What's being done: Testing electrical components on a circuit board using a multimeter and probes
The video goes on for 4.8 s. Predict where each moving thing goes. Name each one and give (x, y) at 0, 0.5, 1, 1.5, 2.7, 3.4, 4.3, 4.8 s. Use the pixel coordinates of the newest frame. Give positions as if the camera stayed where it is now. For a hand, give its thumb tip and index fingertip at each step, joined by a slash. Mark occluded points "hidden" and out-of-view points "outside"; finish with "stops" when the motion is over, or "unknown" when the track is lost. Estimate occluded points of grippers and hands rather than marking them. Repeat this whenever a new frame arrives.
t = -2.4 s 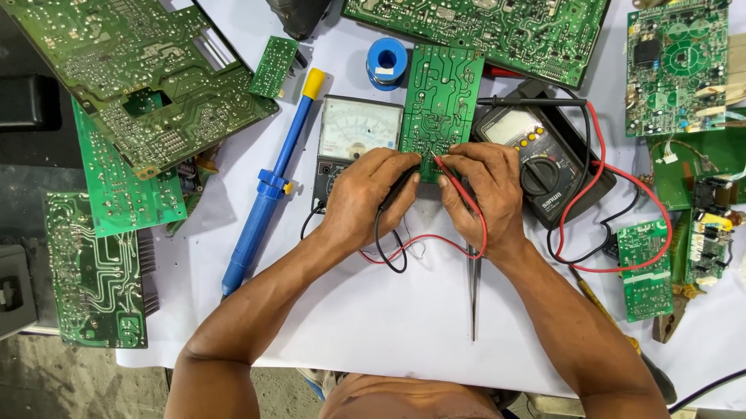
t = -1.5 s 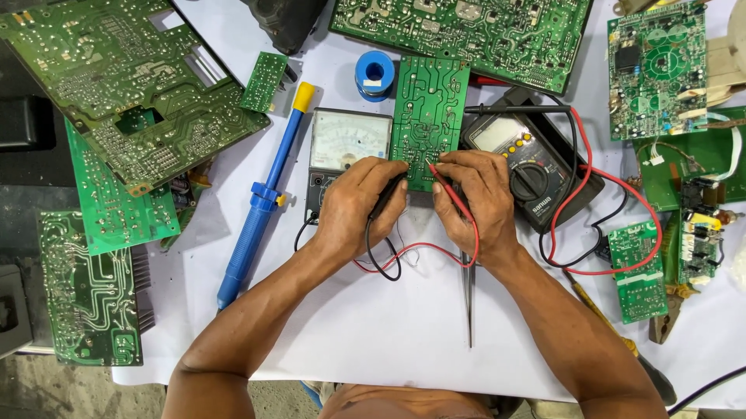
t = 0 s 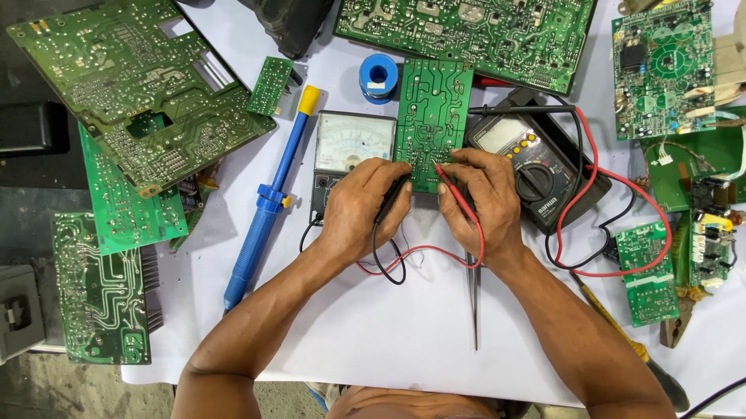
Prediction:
left hand: (408, 183)/(411, 168) (407, 184)/(411, 169) (409, 185)/(413, 170) (411, 186)/(415, 170) (420, 191)/(428, 177) (420, 191)/(429, 175) (418, 190)/(425, 173) (418, 188)/(422, 173)

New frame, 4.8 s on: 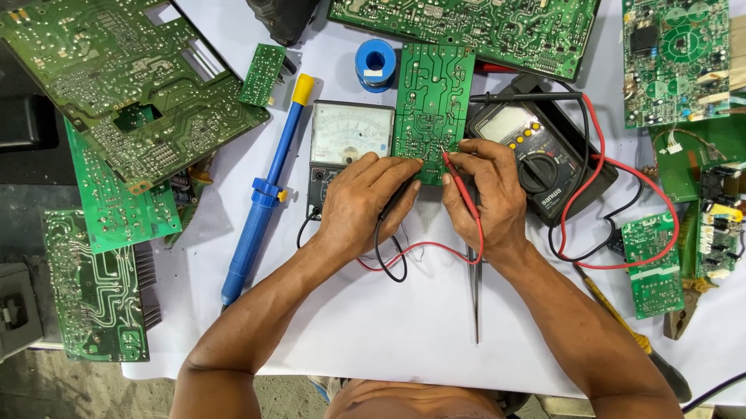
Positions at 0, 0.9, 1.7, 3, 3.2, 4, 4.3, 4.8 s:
red multimeter probe: (460, 185) (460, 186) (469, 191) (477, 195) (476, 193) (467, 191) (465, 189) (463, 186)
left hand: (418, 181)/(422, 166) (419, 183)/(425, 168) (418, 183)/(424, 168) (424, 193)/(434, 179) (423, 192)/(433, 178) (421, 191)/(427, 174) (418, 185)/(427, 169) (419, 184)/(427, 168)
right hand: (449, 172)/(452, 155) (439, 174)/(444, 160) (450, 171)/(453, 166) (458, 172)/(461, 169) (456, 171)/(461, 168) (446, 174)/(450, 166) stops

